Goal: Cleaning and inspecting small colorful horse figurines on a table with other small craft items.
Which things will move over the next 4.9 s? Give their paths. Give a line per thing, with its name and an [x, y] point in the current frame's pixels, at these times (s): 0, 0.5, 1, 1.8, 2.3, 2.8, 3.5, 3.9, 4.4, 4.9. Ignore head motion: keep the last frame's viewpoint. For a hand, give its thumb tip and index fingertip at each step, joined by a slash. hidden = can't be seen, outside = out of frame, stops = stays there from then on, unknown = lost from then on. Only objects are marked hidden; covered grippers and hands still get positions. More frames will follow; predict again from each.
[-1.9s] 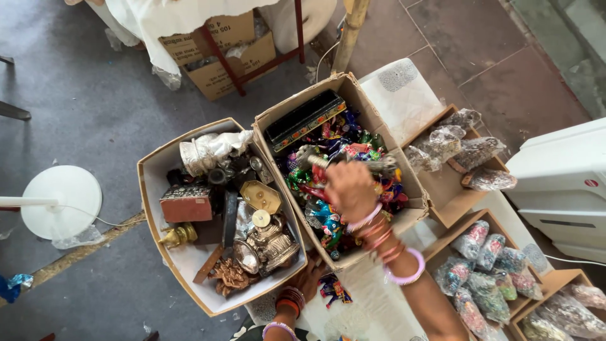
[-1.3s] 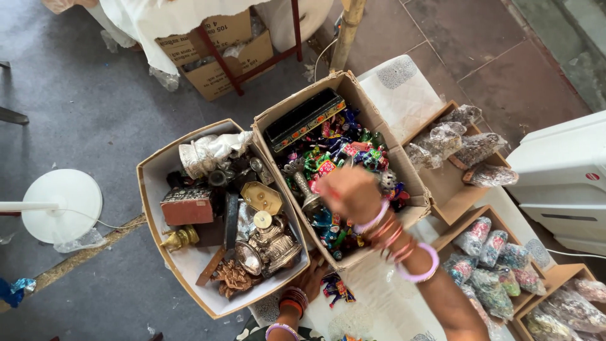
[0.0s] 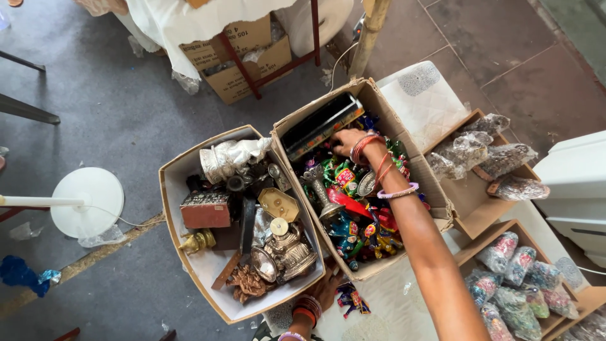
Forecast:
black and pink painted horse figurine: hidden [336, 139] [399, 170] [392, 285] [401, 296] stops
green painted camel figurine: hidden hidden outside outside outside outside [369, 230] [379, 235] [383, 232] [383, 232]
white wiping cloth: hidden hidden hidden outside outside outside outside outside outside [385, 335]
long black box with floral trim: [322, 126] [367, 140] stops
left hand: [327, 284]/[347, 267] [327, 278]/[345, 261] [332, 279]/[340, 266] [323, 257]/[334, 244] [361, 336]/[378, 326] outside/[373, 329] [360, 238]/[381, 214] [375, 248]/[395, 232] outside outside
right hand: [336, 152]/[332, 140] [334, 129]/[337, 140] [416, 165]/[401, 165] [403, 317]/[402, 307] outside outside outside outside outside outside

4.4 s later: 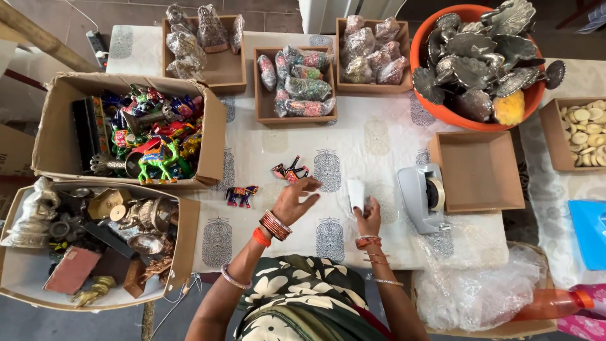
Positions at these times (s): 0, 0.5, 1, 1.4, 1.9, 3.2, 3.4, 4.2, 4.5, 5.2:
black and pink painted horse figurine: [291, 172] [291, 172] [291, 172] [291, 172] [291, 172] [306, 203] [310, 203] [319, 173] [326, 174] [318, 172]
white wiping cloth: [356, 195] [342, 204] [344, 207] [346, 202] [347, 211] [353, 196] [324, 191] [321, 177] [331, 174] [321, 185]
left hand: [318, 197]/[320, 183] [353, 248]/[382, 230] [243, 174]/[269, 168] [325, 192]/[357, 181] [339, 152]/[371, 143] [304, 187]/[313, 193] [307, 183]/[320, 187] [321, 181]/[325, 174] [319, 180]/[322, 173] [314, 180]/[318, 172]
right hand: [356, 207]/[372, 194] [346, 210]/[351, 208] [347, 214]/[351, 213] [347, 213]/[353, 209] [354, 212]/[358, 205] [360, 197]/[361, 193] [331, 208]/[337, 195] [323, 196]/[333, 169] [321, 190]/[337, 162] [319, 196]/[330, 172]

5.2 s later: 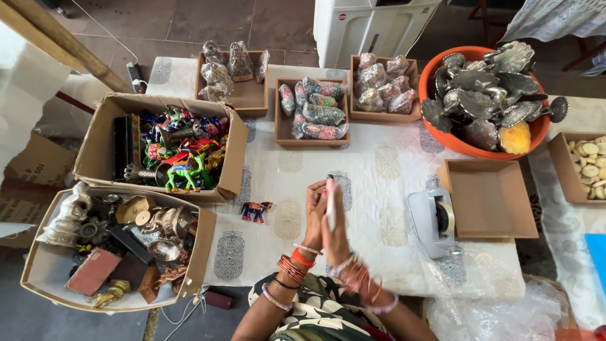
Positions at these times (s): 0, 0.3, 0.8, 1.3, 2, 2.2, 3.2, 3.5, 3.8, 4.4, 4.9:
black and pink painted horse figurine: [329, 188] [343, 206] [347, 211] [345, 213] [331, 209] [327, 208] [322, 200] [349, 210] [343, 201] [312, 203] [333, 224]
white wiping cloth: [331, 204] [351, 192] [351, 186] [354, 187] [342, 197] [334, 214] [331, 228] [353, 193] [350, 206] [358, 237] [345, 210]
left hand: [326, 193]/[330, 186] [340, 206]/[341, 195] [343, 209]/[344, 200] [343, 211]/[343, 202] [337, 204]/[341, 196] [330, 203]/[334, 197] [321, 191]/[321, 183] [345, 202]/[346, 193] [338, 204]/[339, 195] [304, 192]/[309, 187] [326, 207]/[335, 209]
right hand: [330, 207]/[341, 186] [357, 176]/[362, 162] [362, 184]/[362, 171] [356, 194]/[339, 207] [342, 210]/[350, 190] [332, 234]/[332, 206] [327, 240]/[324, 246] [360, 206]/[345, 204] [352, 208]/[353, 189] [380, 218]/[366, 210] [351, 210]/[353, 206]

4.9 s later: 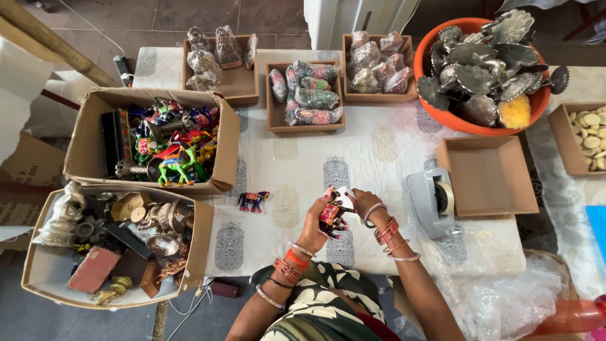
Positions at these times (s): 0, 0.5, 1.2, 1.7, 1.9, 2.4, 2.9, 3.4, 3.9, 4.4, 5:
black and pink painted horse figurine: [332, 214] [316, 192] [327, 201] [335, 208] [331, 202] [320, 185] [325, 188] [330, 190] [331, 190] [323, 190] [328, 195]
white wiping cloth: [345, 198] [319, 210] [335, 193] [333, 191] [328, 198] [328, 201] [316, 200] [319, 207] [318, 208] [324, 207] [378, 212]
left hand: [324, 197]/[333, 199] [313, 204]/[315, 196] [333, 204]/[333, 193] [331, 202]/[333, 197] [322, 199]/[325, 194] [322, 195]/[323, 189] [316, 193]/[327, 188] [322, 192]/[331, 187] [321, 192]/[332, 191] [314, 194]/[324, 191] [316, 185]/[320, 183]
right hand: [351, 198]/[352, 193] [320, 227]/[321, 206] [339, 197]/[344, 178] [343, 196]/[341, 190] [336, 209]/[331, 203] [337, 208]/[325, 208] [332, 219]/[326, 197] [328, 218]/[321, 197] [324, 218]/[313, 200] [326, 221]/[319, 199] [397, 209]/[385, 198]

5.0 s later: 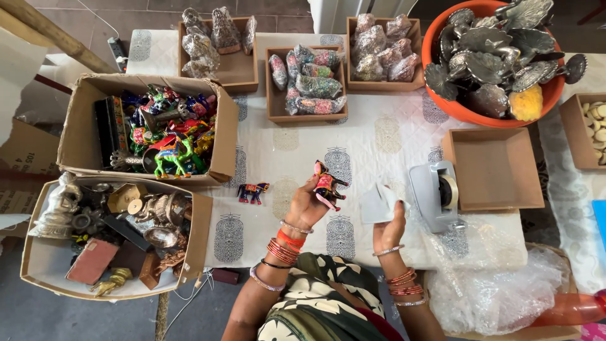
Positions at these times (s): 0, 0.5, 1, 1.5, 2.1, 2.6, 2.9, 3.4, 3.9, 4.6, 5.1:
black and pink painted horse figurine: [328, 187] [338, 192] [338, 190] [342, 191] [329, 183] [330, 182] [332, 183] [329, 175] [337, 178] [339, 198] [340, 195]
white wiping cloth: [378, 204] [352, 171] [351, 184] [354, 182] [340, 197] [334, 203] [343, 189] [342, 176] [353, 175] [361, 195] [352, 203]
left hand: [315, 176]/[319, 174] [334, 188]/[334, 172] [335, 191]/[332, 170] [340, 193]/[339, 174] [328, 184]/[326, 168] [325, 183]/[326, 169] [335, 187]/[329, 171] [331, 184]/[330, 172] [333, 187]/[337, 176] [333, 193]/[339, 181] [334, 186]/[335, 171]
right hand: [398, 202]/[386, 189] [348, 186]/[350, 170] [346, 191]/[351, 174] [358, 188]/[357, 170] [342, 203]/[345, 181] [338, 205]/[337, 186] [340, 198]/[339, 179] [332, 199]/[345, 168] [336, 198]/[349, 171] [367, 186]/[353, 181] [369, 208]/[347, 186]

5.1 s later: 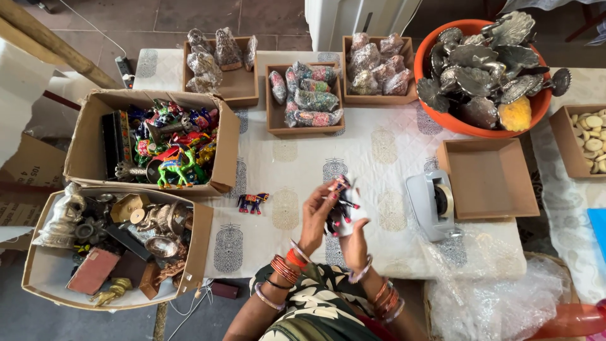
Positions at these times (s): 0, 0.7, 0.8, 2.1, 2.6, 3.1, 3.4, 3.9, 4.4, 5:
black and pink painted horse figurine: [339, 206] [330, 210] [329, 210] [334, 201] [338, 203] [349, 202] [345, 198] [350, 202] [353, 213] [350, 212]
white wiping cloth: [351, 213] [344, 186] [343, 188] [335, 214] [355, 200] [362, 195] [357, 215] [365, 192] [365, 178] [366, 182]
left hand: [334, 196]/[334, 182] [327, 196]/[335, 201] [329, 197]/[338, 200] [323, 193]/[341, 192] [333, 188]/[349, 179] [343, 192]/[350, 175] [342, 191]/[346, 172] [348, 195]/[353, 178] [350, 204]/[357, 192] [344, 200]/[356, 190]
right hand: [368, 218]/[346, 196] [349, 215]/[345, 179] [348, 212]/[342, 179] [336, 236]/[332, 214] [347, 222]/[354, 192] [364, 209]/[366, 181] [354, 233]/[354, 212] [366, 214]/[351, 207] [373, 198]/[373, 179] [372, 197]/[356, 191]

